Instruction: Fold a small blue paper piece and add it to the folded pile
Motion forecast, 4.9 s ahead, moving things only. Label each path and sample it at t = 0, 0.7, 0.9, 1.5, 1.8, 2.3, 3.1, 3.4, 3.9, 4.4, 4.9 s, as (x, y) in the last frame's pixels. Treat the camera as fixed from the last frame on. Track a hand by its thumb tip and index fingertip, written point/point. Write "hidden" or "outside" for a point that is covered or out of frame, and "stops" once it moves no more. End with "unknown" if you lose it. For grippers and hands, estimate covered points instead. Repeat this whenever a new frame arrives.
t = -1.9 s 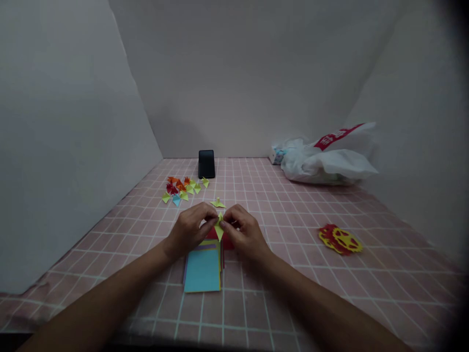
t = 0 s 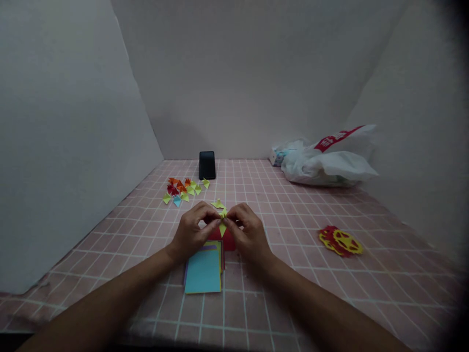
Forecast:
yellow-green origami piece: (223, 224) (199, 209) (195, 206) (195, 204) hidden hidden (193, 205) stops
yellow-green origami piece: (218, 204) (218, 204) (218, 204) (218, 204) (220, 205) (207, 195) stops
stack of colored paper squares: (204, 268) (204, 268) (204, 268) (204, 268) (204, 268) (204, 268) (207, 268) (208, 262) (210, 258) (220, 242) (219, 238)
red paper square: (228, 242) (228, 242) (228, 242) (228, 242) (228, 242) (228, 242) (228, 242) (228, 242) (228, 242) (238, 242) hidden
left hand: (220, 219)/(220, 221) (196, 204)/(196, 207) (191, 202)/(192, 206) (191, 198)/(192, 198) (217, 203)/(212, 204) (204, 191)/(203, 193) (200, 287)/(213, 236) (201, 278)/(216, 233) (203, 274)/(211, 245) (215, 243)/(230, 223) (212, 253)/(225, 222)
right hand: (226, 219)/(228, 225) (231, 212)/(230, 214) (232, 213)/(230, 215) (237, 207)/(236, 210) (237, 206)/(236, 210) (237, 207)/(236, 210) (226, 226)/(226, 230) (229, 228)/(227, 230) (228, 226)/(227, 229) (235, 218)/(230, 223) (220, 259)/(214, 213)

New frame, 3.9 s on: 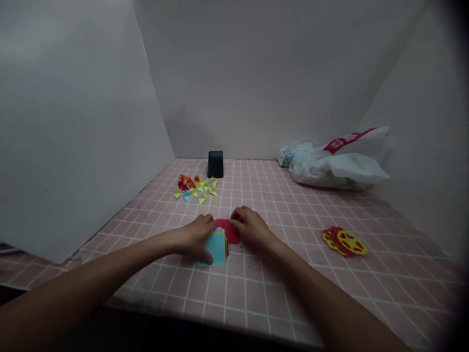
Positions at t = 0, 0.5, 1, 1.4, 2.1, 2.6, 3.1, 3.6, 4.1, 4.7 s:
stack of colored paper squares: (215, 246) (225, 234) (224, 229) (225, 230) (223, 232) (222, 230) (224, 231) (221, 229) (223, 205) (225, 219)
red paper square: (229, 230) (239, 227) hidden hidden hidden hidden hidden hidden (223, 218) (225, 223)
left hand: (208, 261)/(217, 237) (220, 235)/(235, 218) (217, 243)/(230, 217) (215, 241)/(226, 222) (211, 235)/(219, 227) (213, 240)/(221, 230) (217, 236)/(222, 228) (215, 236)/(219, 229) (219, 212)/(222, 199) (220, 218)/(218, 202)
right hand: (233, 220)/(232, 223) (240, 213)/(235, 218) (225, 250)/(221, 207) (231, 248)/(218, 211) (228, 247)/(219, 218) (232, 233)/(227, 228) (232, 246)/(230, 234) (233, 232)/(229, 229) (232, 215)/(226, 209) (240, 211)/(236, 206)

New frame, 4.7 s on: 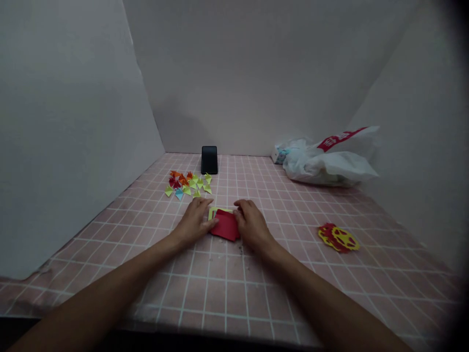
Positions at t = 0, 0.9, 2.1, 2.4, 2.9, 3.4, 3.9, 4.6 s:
stack of colored paper squares: (223, 219) (225, 225) (223, 226) (222, 226) (223, 226) (222, 225) (223, 227) (223, 231)
red paper square: (226, 225) (225, 223) (222, 224) (222, 224) (222, 223) (221, 222) (222, 222) (223, 216)
left hand: (217, 218)/(214, 200) (223, 236)/(228, 213) (220, 235)/(226, 216) (219, 235)/(226, 217) (219, 234)/(226, 217) (220, 231)/(227, 218) (222, 229)/(228, 220) (215, 210)/(214, 215)
right hand: (238, 209)/(233, 204) (226, 238)/(217, 201) (227, 235)/(219, 221) (227, 234)/(218, 221) (226, 229)/(220, 224) (226, 230)/(222, 227) (224, 229)/(220, 225) (232, 209)/(231, 215)

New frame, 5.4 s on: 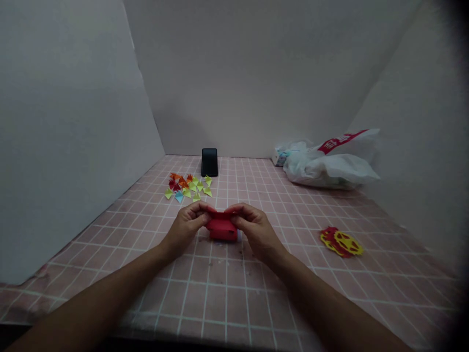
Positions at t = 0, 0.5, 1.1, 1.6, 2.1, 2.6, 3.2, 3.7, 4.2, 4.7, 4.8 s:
red paper square: (221, 217) (222, 220) (222, 220) (221, 221) (223, 227) (225, 218) (223, 225) (222, 225) (224, 224) (223, 218) (223, 218)
left hand: (214, 216)/(213, 213) (208, 217)/(211, 216) (215, 215)/(211, 215) (216, 214)/(211, 213) (219, 222)/(216, 213) (223, 221)/(219, 226) (220, 227)/(212, 229) (221, 225)/(214, 229) (220, 222)/(218, 227) (216, 216)/(213, 220) (216, 217)/(213, 220)
right hand: (230, 219)/(228, 213) (235, 222)/(229, 220) (236, 223)/(231, 224) (236, 227)/(228, 231) (223, 221)/(227, 230) (229, 213)/(231, 221) (224, 219)/(231, 224) (225, 218)/(230, 222) (223, 220)/(229, 226) (226, 219)/(231, 223) (226, 218)/(230, 221)

